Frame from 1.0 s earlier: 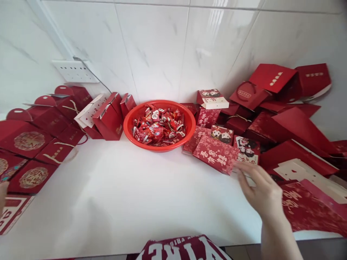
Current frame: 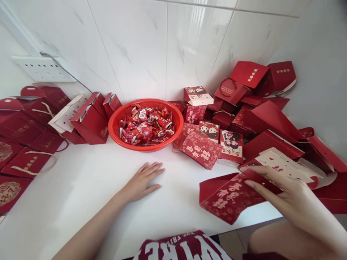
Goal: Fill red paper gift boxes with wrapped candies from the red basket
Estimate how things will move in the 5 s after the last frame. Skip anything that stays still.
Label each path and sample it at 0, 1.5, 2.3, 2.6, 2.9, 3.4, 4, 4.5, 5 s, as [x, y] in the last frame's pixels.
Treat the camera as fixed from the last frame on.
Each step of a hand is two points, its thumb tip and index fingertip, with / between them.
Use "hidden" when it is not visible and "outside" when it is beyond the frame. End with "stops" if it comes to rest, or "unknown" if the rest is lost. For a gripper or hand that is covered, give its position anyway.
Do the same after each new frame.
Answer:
red floral gift box: hidden [163, 159] [157, 169] [159, 170] [156, 166] [155, 165] [151, 165] stops
left hand: [159, 186]/[165, 170] [156, 170]/[161, 153] [161, 174]/[161, 163] [155, 167]/[163, 159] [152, 164]/[159, 169] [151, 167]/[157, 164] [150, 167]/[155, 164] stops

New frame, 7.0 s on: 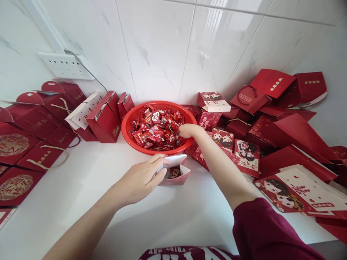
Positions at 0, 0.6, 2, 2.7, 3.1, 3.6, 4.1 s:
red floral gift box: [175, 171] [176, 171] [177, 170] [176, 171] [176, 172] [178, 176] [173, 181]
brown wrapped chocolate: hidden [177, 136] [175, 174] [175, 174] [175, 174] hidden hidden
small red wrapped candy: hidden hidden hidden [145, 128] [155, 126] [176, 177] hidden
left hand: [166, 169]/[170, 170] [168, 170]/[174, 168] [169, 172]/[175, 166] [170, 173]/[174, 168] [169, 173]/[175, 168] [165, 172]/[175, 174] [167, 179]/[170, 155]

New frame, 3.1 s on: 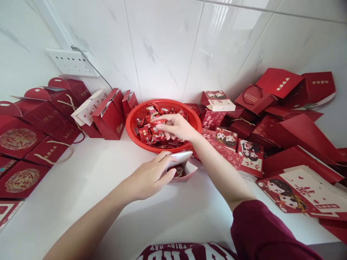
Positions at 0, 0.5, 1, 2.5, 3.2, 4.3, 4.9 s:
red floral gift box: [181, 168] [182, 172] [177, 177] [123, 132] [124, 114] stops
red floral gift box: [227, 154] [227, 154] [227, 154] [227, 154] [227, 154] [244, 160] [205, 181]
small red wrapped candy: [159, 123] [180, 173] hidden hidden hidden hidden hidden
left hand: [174, 169]/[179, 165] [170, 168]/[180, 171] [171, 175]/[175, 152] [120, 126]/[119, 131] [123, 111]/[118, 116] [163, 169]/[175, 162] [170, 169]/[180, 165]
right hand: [157, 127]/[152, 124] [200, 163]/[192, 148] [189, 184]/[187, 170] [177, 199]/[170, 199] [180, 194]/[174, 194] [233, 168]/[227, 150] [200, 170]/[196, 165]

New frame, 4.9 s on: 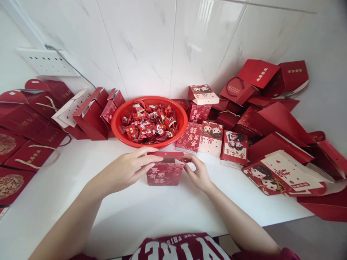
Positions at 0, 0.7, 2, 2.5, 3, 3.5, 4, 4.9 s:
red floral gift box: [165, 170] [166, 178] [165, 173] [161, 170] [157, 169] [156, 169] [157, 168] [161, 169]
flat red and white snack packet: hidden hidden hidden hidden hidden [160, 122] [162, 118] [161, 162]
left hand: [151, 164]/[162, 159] [154, 165]/[165, 154] [152, 166]/[146, 173] [148, 163]/[149, 168] [147, 159]/[150, 166] [146, 159]/[148, 167] [146, 159]/[148, 168] [151, 168]/[168, 155]
right hand: [184, 164]/[180, 159] [170, 159]/[163, 158] [171, 158]/[173, 163] [169, 109]/[169, 109] unknown

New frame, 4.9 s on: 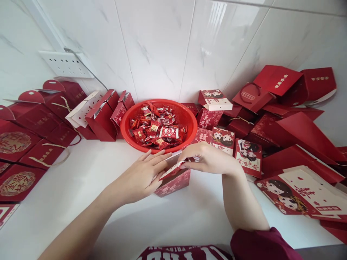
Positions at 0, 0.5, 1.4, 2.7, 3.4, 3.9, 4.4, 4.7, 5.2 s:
red floral gift box: [173, 178] [173, 181] [170, 180] [171, 179] [171, 182] [173, 180] [171, 168] [171, 168] [169, 173]
red candy packet with white label: hidden hidden hidden [177, 140] [168, 179] [168, 179] hidden hidden hidden
red and gold wrapped candy: hidden hidden hidden hidden [160, 143] [162, 141] [179, 129] [182, 134] [167, 168]
left hand: [162, 176]/[180, 163] [162, 170]/[165, 178] [160, 170]/[163, 179] [161, 170]/[164, 177] [162, 172]/[154, 183] [163, 173]/[157, 184] [160, 168]/[154, 177] [159, 169]/[157, 177] [157, 170]/[170, 169]
right hand: [183, 167]/[182, 169] [184, 162]/[177, 161] [163, 122]/[164, 117] [180, 141]/[177, 140] [167, 139]/[166, 141] [166, 143]/[162, 135] [182, 134]/[180, 124] [183, 135]/[185, 129] [177, 164]/[177, 160]

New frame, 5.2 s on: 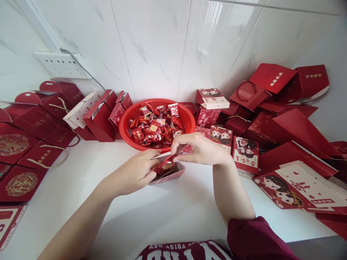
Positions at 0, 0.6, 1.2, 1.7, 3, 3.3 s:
red floral gift box: [167, 170] [159, 178] [157, 186] [66, 150] [68, 134] [68, 134]
plain red gift box: [302, 131] [302, 131] [302, 131] [302, 131] [306, 118] [268, 93]
left hand: [156, 168]/[168, 167] [152, 179]/[162, 151] [161, 181]/[156, 187] [52, 144]/[42, 155] [103, 131]/[106, 124] [122, 139]/[124, 134]
right hand: [176, 161]/[175, 157] [175, 181]/[165, 144] [174, 175]/[172, 181] [182, 161]/[178, 162] [314, 129]/[308, 122] [300, 125]/[302, 124]

